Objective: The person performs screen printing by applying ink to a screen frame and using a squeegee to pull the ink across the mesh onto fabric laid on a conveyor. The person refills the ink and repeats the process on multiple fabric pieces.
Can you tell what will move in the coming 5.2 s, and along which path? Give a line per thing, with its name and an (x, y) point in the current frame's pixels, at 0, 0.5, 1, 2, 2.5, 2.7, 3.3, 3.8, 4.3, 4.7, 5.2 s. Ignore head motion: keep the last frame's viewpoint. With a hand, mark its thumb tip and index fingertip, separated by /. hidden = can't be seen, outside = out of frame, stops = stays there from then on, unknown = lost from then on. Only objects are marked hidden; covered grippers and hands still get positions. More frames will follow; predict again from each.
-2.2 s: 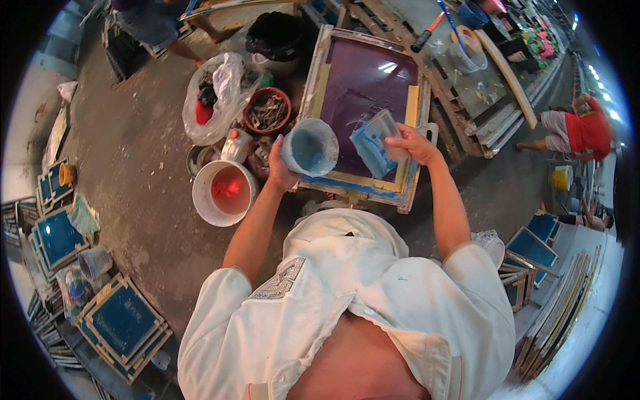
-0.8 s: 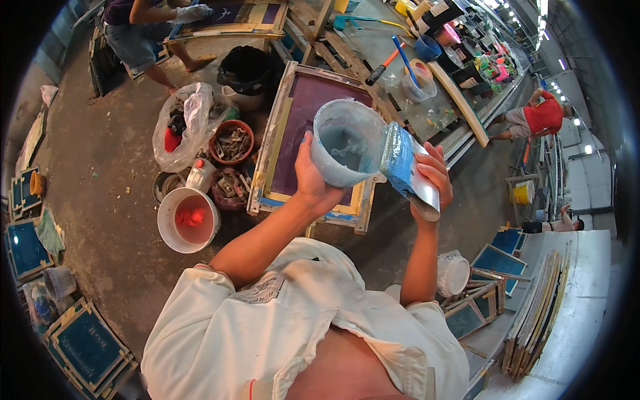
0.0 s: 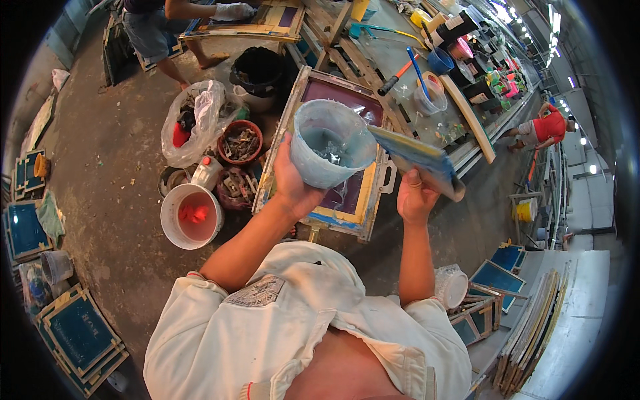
translucent blue plastic ink tub: (333, 143) (319, 152) (202, 176) (234, 183) (302, 172) (337, 161) (340, 149) (322, 155) (274, 137) (196, 169) (199, 184)
blue-stained metal squeegee: (418, 162) (399, 146) (340, 137) (333, 202) (359, 152) (405, 153) (402, 176) (414, 140) (378, 136) (328, 147) (311, 171)
left hand: (293, 134)/(326, 126) (273, 141)/(311, 135) (181, 174)/(211, 156) (208, 181)/(231, 168) (276, 159)/(299, 155) (307, 146)/(335, 142) (306, 137)/(341, 129) (277, 132)/(317, 129) (239, 130)/(267, 119) (175, 171)/(193, 152) (176, 182)/(201, 166)
right hand: (410, 173)/(425, 159) (397, 155)/(407, 145) (351, 146)/(345, 137) (333, 204)/(332, 195) (369, 161)/(367, 142) (396, 164)/(407, 143) (394, 185)/(412, 173) (415, 147)/(423, 135) (377, 146)/(379, 137) (340, 151)/(335, 143) (324, 179)/(317, 169)

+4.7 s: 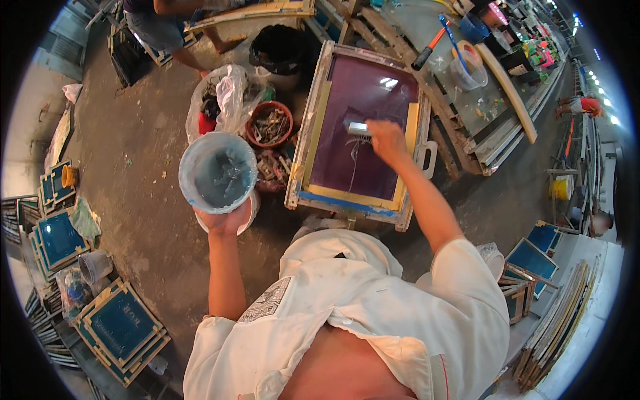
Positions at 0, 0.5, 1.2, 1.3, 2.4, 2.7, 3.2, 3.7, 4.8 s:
translucent blue plastic ink tub: (218, 173) (224, 186) (234, 185) (241, 182) (344, 138) (349, 160) (331, 123) (349, 124) (333, 141)
blue-stained metal squeegee: (361, 129) (345, 156) (338, 181) (339, 178) (419, 153) (438, 116) (443, 120) (442, 143) (397, 138)
left hand: (196, 179)/(213, 155) (199, 189)/(225, 167) (209, 188)/(232, 167) (216, 186)/(238, 167) (296, 119)/(344, 111) (295, 132)/(344, 125) (277, 116)/(317, 101) (297, 119)/(339, 104) (286, 130)/(326, 116)
right hand: (374, 133)/(368, 125) (359, 164)/(351, 153) (338, 183)/(335, 172) (338, 180)/(334, 170) (415, 161)/(422, 157) (442, 126)/(442, 114) (446, 138)/(457, 116) (431, 150)/(444, 140) (411, 122)/(395, 108)

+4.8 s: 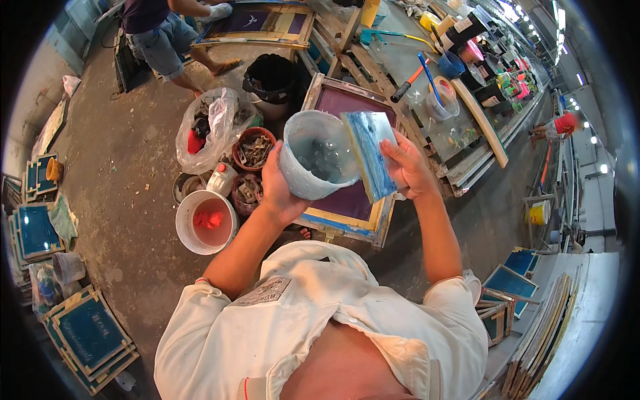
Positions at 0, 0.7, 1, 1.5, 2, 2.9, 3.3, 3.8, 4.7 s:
translucent blue plastic ink tub: (320, 154) (212, 169) (198, 179) (212, 174) (208, 181) (212, 186) (226, 180) (323, 151) (323, 162)
blue-stained metal squeegee: (374, 155) (351, 161) (362, 134) (335, 223) (333, 203) (311, 196) (313, 195) (412, 147) (411, 159)
left hand: (281, 141)/(316, 133) (185, 169)/(210, 153) (174, 178)/(202, 161) (189, 173)/(218, 162) (184, 178)/(216, 166) (186, 186)/(213, 171) (197, 180)/(225, 165) (283, 135)/(317, 128) (269, 133)/(319, 131)
right hand: (386, 141)/(374, 130) (365, 166)/(359, 157) (370, 141)/(367, 134) (345, 230)/(341, 220) (334, 201)/(333, 193) (315, 197)/(316, 190) (314, 194)/(312, 185) (408, 161)/(417, 148) (414, 164)/(418, 157)

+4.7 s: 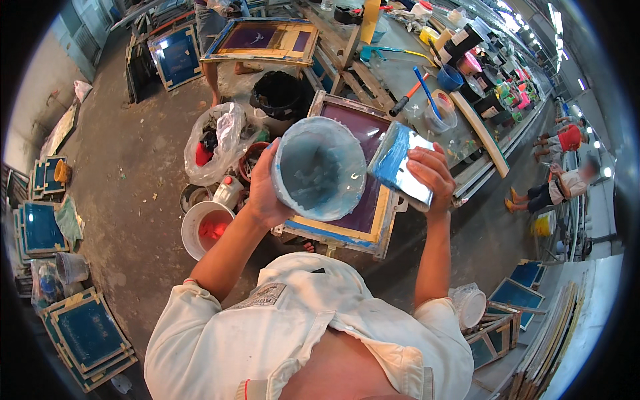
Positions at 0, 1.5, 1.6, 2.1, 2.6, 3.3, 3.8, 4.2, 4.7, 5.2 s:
translucent blue plastic ink tub: (319, 169) (243, 142) (235, 149) (236, 159) (270, 159) (294, 209) (262, 304) (270, 332) (375, 341) (441, 281)
blue-stained metal squeegee: (404, 166) (346, 184) (344, 169) (323, 191) (337, 220) (387, 201) (349, 297) (379, 333) (451, 324) (473, 309)
left hand: (269, 142)/(315, 140) (201, 157)/(230, 146) (193, 164)/(224, 153) (192, 176)/(221, 165) (219, 164)/(250, 158) (263, 184)/(303, 179) (243, 248)/(285, 254) (251, 277)/(296, 284) (334, 286)/(371, 289) (394, 249)/(417, 244)
right hand: (407, 170)/(410, 163) (361, 188)/(356, 182) (358, 172)/(353, 166) (332, 197)/(327, 191) (340, 220)/(337, 211) (374, 213)/(388, 197) (345, 296)/(349, 299) (380, 327)/(363, 342) (468, 318)/(467, 295) (481, 304)/(483, 288)

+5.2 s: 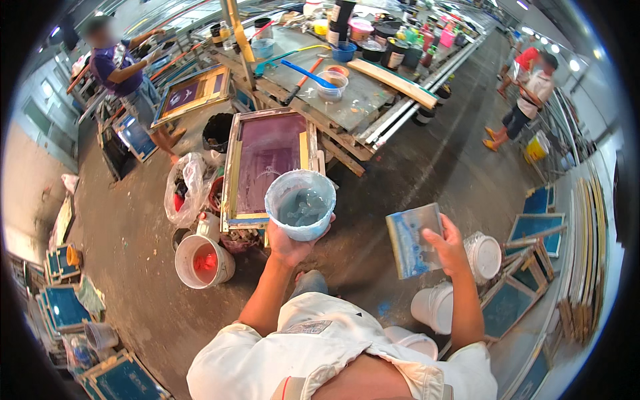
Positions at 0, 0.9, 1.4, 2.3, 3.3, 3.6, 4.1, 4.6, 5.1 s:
translucent blue plastic ink tub: (300, 204) (269, 80) (277, 72) (288, 62) stops
blue-stained metal squeegee: (416, 240) (469, 171) (460, 177) (317, 200) (300, 191) stops
black ink cup: (244, 46) (244, 46) (244, 46) (244, 46) (244, 46) (249, 47) (245, 46) (230, 52) (189, 67)
red plastic spatula: (262, 29) (262, 29) (262, 29) (262, 29) (262, 29) (262, 33) (258, 34) (242, 37) (198, 48)
left hand: (279, 200)/(307, 191) (246, 95)/(260, 90) (240, 99)/(245, 104) (207, 284)/(211, 284) (224, 74)/(221, 70) (249, 59)/(243, 49) (250, 58)/(244, 46) (238, 64)/(232, 55) (200, 78)/(193, 68)
right hand: (426, 232)/(425, 215) (480, 170)/(473, 171) (469, 173)/(464, 175) (320, 200)/(333, 184) outside outside outside outside (255, 4)/outside

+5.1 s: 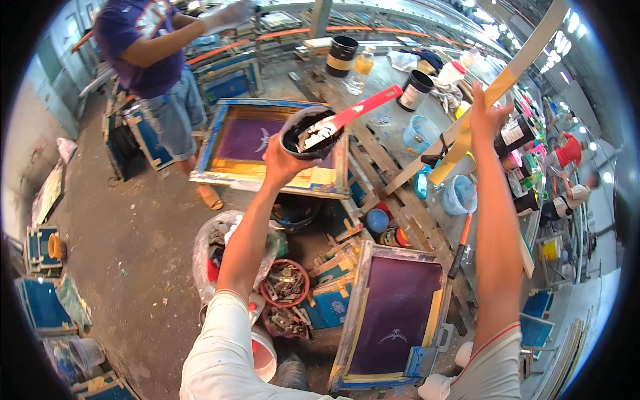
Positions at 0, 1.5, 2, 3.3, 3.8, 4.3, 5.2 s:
black ink cup: (311, 134) (397, 365) (407, 372) (388, 360) (383, 363) (447, 329) (488, 274)
red plastic spatula: (355, 112) (446, 380) (447, 386) (428, 386) (412, 388) (453, 367) (491, 299)
left hand: (322, 163)/(306, 127) (370, 360)/(393, 348) (380, 363)/(408, 354) (373, 367)/(382, 350) (371, 377)/(376, 352) (438, 348)/(444, 323) (415, 356)/(429, 355)
right hand: (479, 90)/(504, 100) (449, 378)/(448, 372) (451, 386)/(451, 379) (432, 392)/(433, 386) (413, 398)/(417, 392) (445, 392)/(460, 383) (457, 335)/(458, 327)

